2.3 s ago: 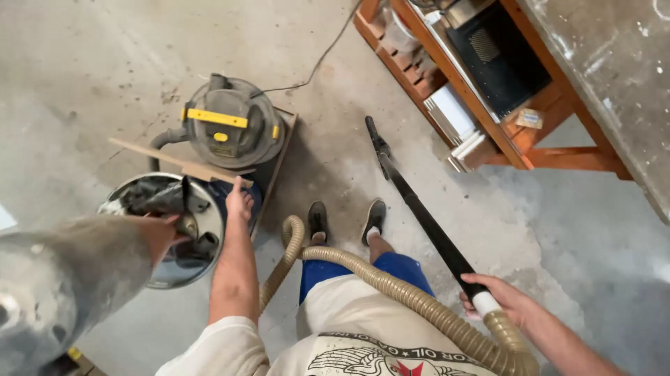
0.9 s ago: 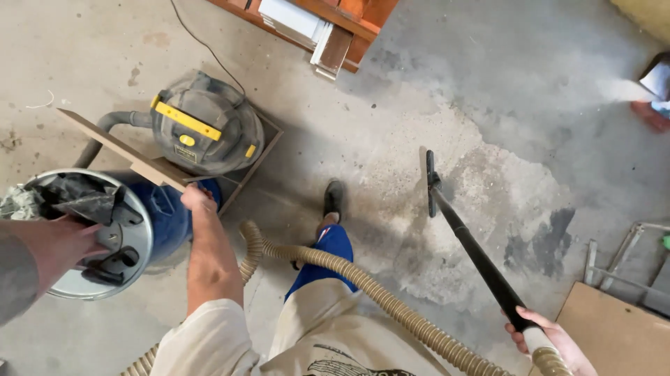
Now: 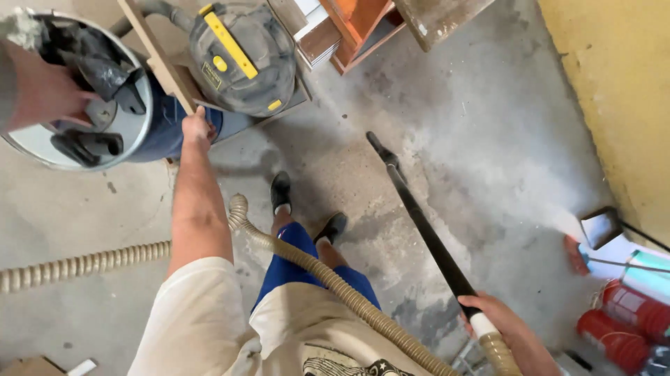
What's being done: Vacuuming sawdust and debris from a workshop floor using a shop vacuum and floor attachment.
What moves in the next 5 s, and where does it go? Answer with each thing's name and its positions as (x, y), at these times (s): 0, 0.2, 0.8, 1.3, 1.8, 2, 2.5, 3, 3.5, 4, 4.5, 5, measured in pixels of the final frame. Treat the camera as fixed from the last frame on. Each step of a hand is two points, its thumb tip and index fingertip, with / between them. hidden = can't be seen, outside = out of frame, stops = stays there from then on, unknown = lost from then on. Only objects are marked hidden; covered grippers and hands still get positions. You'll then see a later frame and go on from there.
black vacuum wand with floor nozzle: (421, 219) (407, 214) (420, 176) (467, 143) (485, 107) (505, 94) (544, 59) (544, 48) (499, 59) (496, 67) (570, 69) outside
wooden cart with shop vacuum and blue drum: (183, 89) (182, 90) (210, 87) (228, 96) (241, 138) (248, 146) (269, 166) (292, 174) stops
beige corrugated vacuum hose: (330, 280) (331, 283) (333, 217) (362, 174) (386, 148) (406, 152) (475, 139) (522, 130) (540, 133) (533, 153) (602, 159) (596, 167)
left hand: (199, 105)/(205, 115) (202, 107)/(206, 114) (222, 105)/(219, 110) (245, 110)/(243, 114) (272, 131)/(272, 136) (282, 135)/(284, 141) (311, 141)/(314, 144) (338, 136)/(340, 134) (328, 102)/(327, 109) (331, 121)/(308, 124) (566, 78)/(549, 112) outside/(663, 96)
right hand: (457, 299)/(463, 302) (444, 280)/(448, 276) (482, 230)/(492, 233) (530, 175)/(537, 186) (559, 129)/(560, 143) (585, 119)/(587, 125) (646, 64)/(649, 70) (652, 35)/(651, 40) (557, 55)/(571, 54) (557, 77)/(562, 78) (648, 86)/(642, 89) outside

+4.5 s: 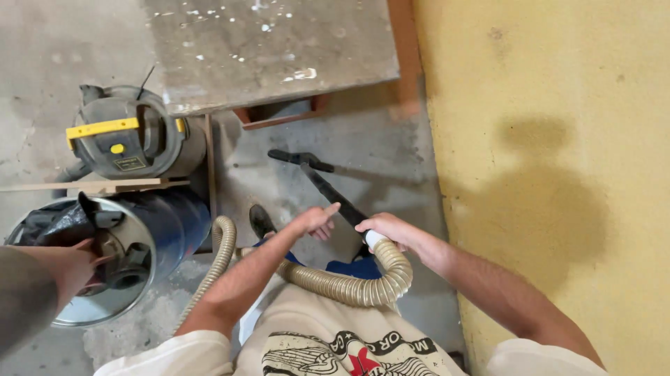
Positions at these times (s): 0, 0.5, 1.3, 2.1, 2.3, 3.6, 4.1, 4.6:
black vacuum wand with floor nozzle: (333, 194) (439, 215) (448, 233) (457, 185) (453, 166) (431, 24) outside outside
beige corrugated vacuum hose: (309, 279) (347, 291) (363, 310) (384, 277) (379, 255) (381, 169) (368, 100) (389, 144)
left hand: (338, 202)/(333, 227) (447, 242)/(438, 255) (491, 331)/(475, 317) (491, 262)/(483, 263) (487, 243)/(478, 242) (474, 96)/(457, 102) (471, 21)/(445, 16) (481, 56)/(461, 52)
right hand: (358, 230)/(364, 232) (446, 268)/(445, 257) (455, 299)/(458, 301) (463, 236)/(465, 236) (459, 218)/(462, 219) (436, 80)/(439, 83) (433, 5)/outside (443, 39)/(448, 32)

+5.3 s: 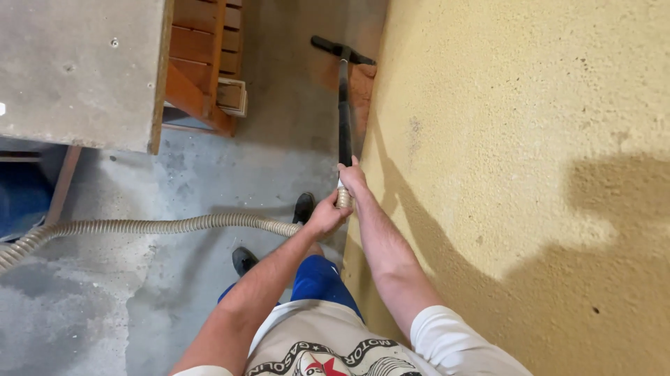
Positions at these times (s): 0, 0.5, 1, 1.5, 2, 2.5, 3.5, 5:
black vacuum wand with floor nozzle: (344, 115) (320, 163) (295, 190) (296, 158) (310, 36) (307, 26) (285, 125) (252, 248)
beige corrugated vacuum hose: (178, 226) (134, 299) (116, 301) (110, 284) (169, 212) (214, 121) (151, 236) (123, 315)
left hand: (354, 209)/(343, 191) (323, 267)/(310, 241) (291, 283)/(286, 282) (290, 259)/(282, 256) (315, 129)/(303, 129) (318, 82)/(314, 85) (297, 228)/(286, 227) outside
right hand: (337, 163)/(352, 156) (311, 206)/(328, 199) (271, 243)/(278, 246) (275, 206)/(280, 212) (294, 91)/(300, 97) (298, 47)/(301, 55) (273, 188)/(280, 191) (229, 339)/(239, 338)

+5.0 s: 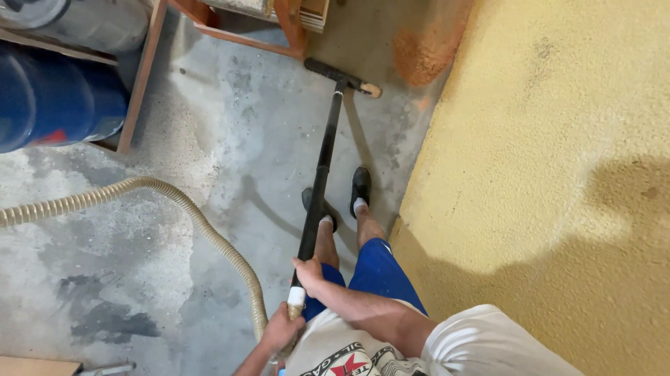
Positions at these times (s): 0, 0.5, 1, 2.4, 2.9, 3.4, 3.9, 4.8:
black vacuum wand with floor nozzle: (322, 172) (327, 167) outside outside (430, 77) (398, 137) (354, 170) (348, 161)
beige corrugated vacuum hose: (199, 217) (158, 268) (223, 142) (292, 99) (230, 195) (213, 205) (159, 221) (114, 161)
left hand: (302, 320)/(293, 313) (294, 310)/(287, 301) (421, 129)/(405, 125) (462, 91)/(442, 91) (411, 195)/(396, 188) (362, 253)/(347, 240) (292, 283)/(280, 263) (282, 255)/(276, 236)
right hand: (294, 258)/(302, 260) (291, 244)/(300, 248) (393, 75)/(399, 81) (448, 32)/(446, 50) (401, 135)/(402, 147) (361, 189)/(362, 198) (299, 220)/(310, 225) (296, 185)/(306, 193)

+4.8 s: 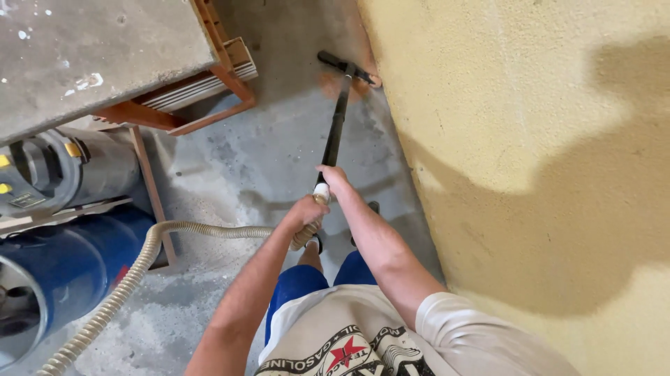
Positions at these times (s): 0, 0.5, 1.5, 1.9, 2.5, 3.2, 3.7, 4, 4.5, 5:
black vacuum wand with floor nozzle: (337, 123) (340, 142) (326, 167) (320, 178) (343, 127) (360, 145) (354, 190) (353, 204) (353, 219) (352, 216)
beige corrugated vacuum hose: (183, 226) (184, 273) (179, 257) (181, 290) (206, 274) (242, 261) (228, 315) (225, 301) (230, 308) (232, 338)
left hand: (337, 216)/(325, 211) (345, 229)/(333, 228) (336, 268)/(319, 262) (327, 280)/(313, 274) (365, 213)/(350, 212) (387, 227)/(378, 229) (379, 271)/(370, 271) (375, 286)/(368, 285) (375, 307)/(366, 306) (380, 310)/(367, 305)
right hand: (314, 167)/(325, 173) (315, 184)/(327, 190) (302, 211)/(313, 218) (297, 225)/(307, 230) (328, 175)/(339, 179) (346, 193)/(354, 192) (343, 233)/(352, 229) (341, 243)/(352, 240) (341, 259)/(351, 258) (341, 265)/(352, 261)

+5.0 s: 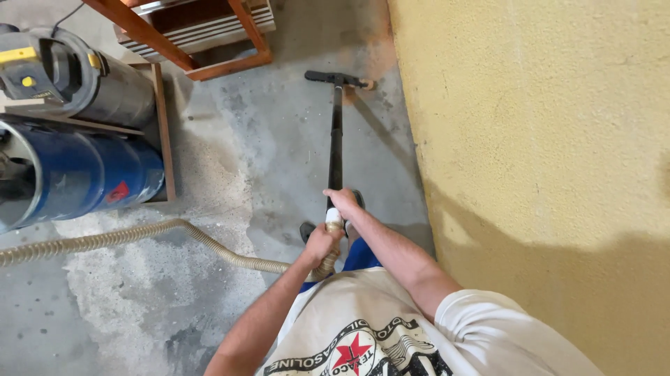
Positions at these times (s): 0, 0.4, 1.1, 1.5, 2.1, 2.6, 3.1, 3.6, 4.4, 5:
black vacuum wand with floor nozzle: (336, 141) (334, 103) (337, 150) (336, 140) (333, 122) (345, 123) (340, 150) (329, 171) (343, 146) (341, 97)
beige corrugated vacuum hose: (199, 233) (208, 191) (203, 227) (194, 255) (216, 175) (205, 219) (204, 214) (201, 222) (206, 224) (199, 203)
left hand: (348, 231)/(339, 231) (359, 178)/(350, 180) (356, 237)/(340, 237) (336, 252)/(320, 235) (354, 212)/(340, 211) (365, 200)/(353, 199) (351, 236)/(336, 232) (339, 261)/(325, 257) (349, 228)/(338, 224) (358, 190)/(341, 191)
right hand: (320, 192)/(333, 196) (326, 146)/(336, 150) (316, 195)/(329, 200) (325, 198)/(324, 208) (325, 174)/(334, 180) (328, 165)/(339, 170) (323, 192)/(336, 199) (312, 214)/(324, 219) (325, 187)/(336, 193) (325, 155)/(340, 158)

